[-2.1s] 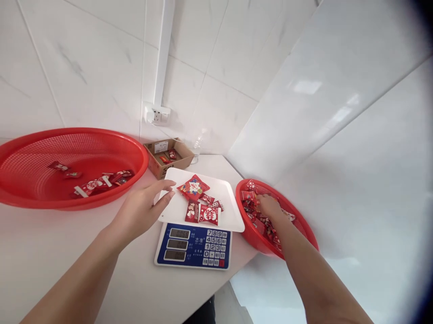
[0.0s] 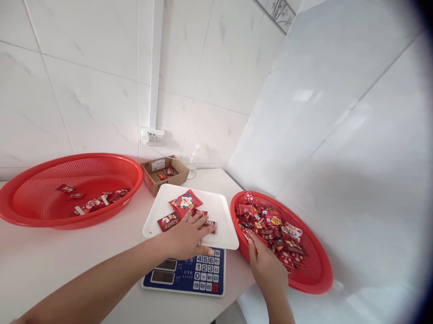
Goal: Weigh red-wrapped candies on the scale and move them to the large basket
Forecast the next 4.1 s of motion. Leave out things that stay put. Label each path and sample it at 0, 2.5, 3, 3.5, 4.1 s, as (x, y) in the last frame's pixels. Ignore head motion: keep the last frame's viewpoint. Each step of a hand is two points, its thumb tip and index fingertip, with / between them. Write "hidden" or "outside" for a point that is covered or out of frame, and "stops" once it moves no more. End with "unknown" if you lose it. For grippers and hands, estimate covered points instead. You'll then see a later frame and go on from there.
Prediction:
large red plastic basket: (73, 191) hidden hidden (52, 219) (52, 219)

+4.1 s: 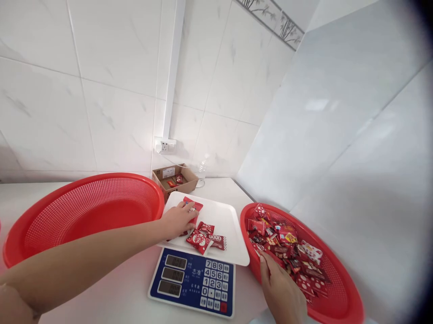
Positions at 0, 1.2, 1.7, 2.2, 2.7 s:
large red candy packet with colorful cartoon: (193, 207) (187, 215) (152, 188) (110, 205) (110, 205)
dark red candy packet: hidden (172, 216) (127, 190) (97, 227) (97, 227)
bunch of red and white wrapped candies: (206, 238) (206, 238) (206, 238) (206, 238) (216, 235)
left hand: (194, 226)/(197, 216) (187, 201)/(186, 195) (146, 177)/(144, 177) (199, 254)/(208, 227) (219, 243)/(220, 234)

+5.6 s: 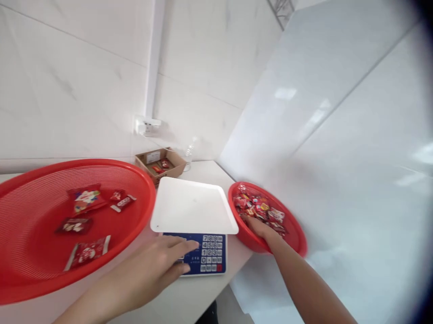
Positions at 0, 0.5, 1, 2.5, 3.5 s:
left hand: (185, 264)/(199, 246) (182, 254)/(189, 236) (183, 244)/(192, 228) (170, 240)/(181, 224) (159, 216)/(163, 204)

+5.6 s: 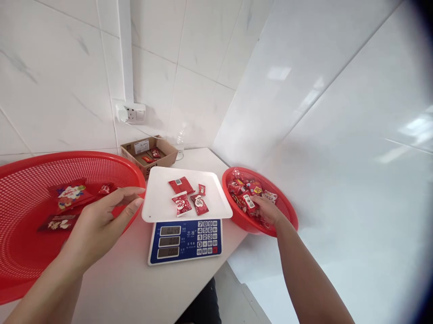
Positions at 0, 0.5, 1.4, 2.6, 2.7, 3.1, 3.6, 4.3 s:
small red wrapped candy: hidden (221, 180) (253, 207) stops

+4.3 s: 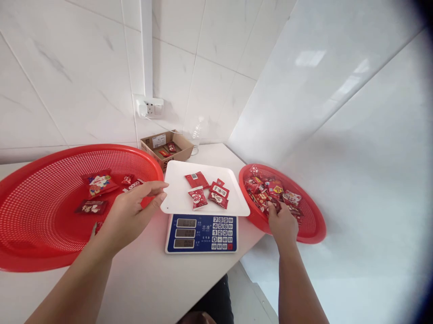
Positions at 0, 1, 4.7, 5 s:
small red wrapped candy: (275, 205) (276, 206) (267, 205) (266, 204)
left hand: (164, 194)/(167, 188) (163, 193)/(166, 187) (76, 180)/(83, 178) (212, 203)/(205, 173)
right hand: (270, 202)/(273, 204) (270, 202)/(277, 204) (264, 204)/(262, 200) (264, 205)/(261, 201)

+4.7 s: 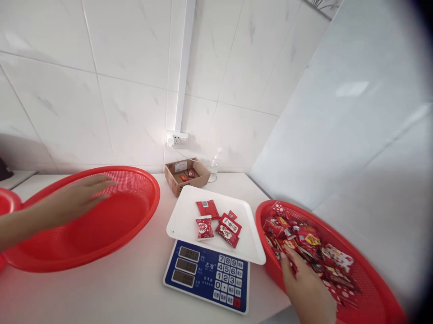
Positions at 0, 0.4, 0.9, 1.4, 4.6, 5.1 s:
red square candy packet with barcode: (208, 209) (208, 209) (208, 211) (112, 221) hidden hidden
red candy packet with white face print: (204, 228) (204, 228) (202, 222) (122, 220) hidden hidden
left hand: (112, 192)/(117, 191) (218, 236)/(216, 202) (210, 215)/(209, 204) (157, 200)/(157, 193) (181, 226)/(186, 213) (182, 227)/(186, 215)
right hand: (285, 254)/(285, 248) (285, 255)/(284, 249) (285, 256)/(283, 248) (285, 257)/(284, 247) (294, 282)/(296, 251) (300, 284)/(304, 246)

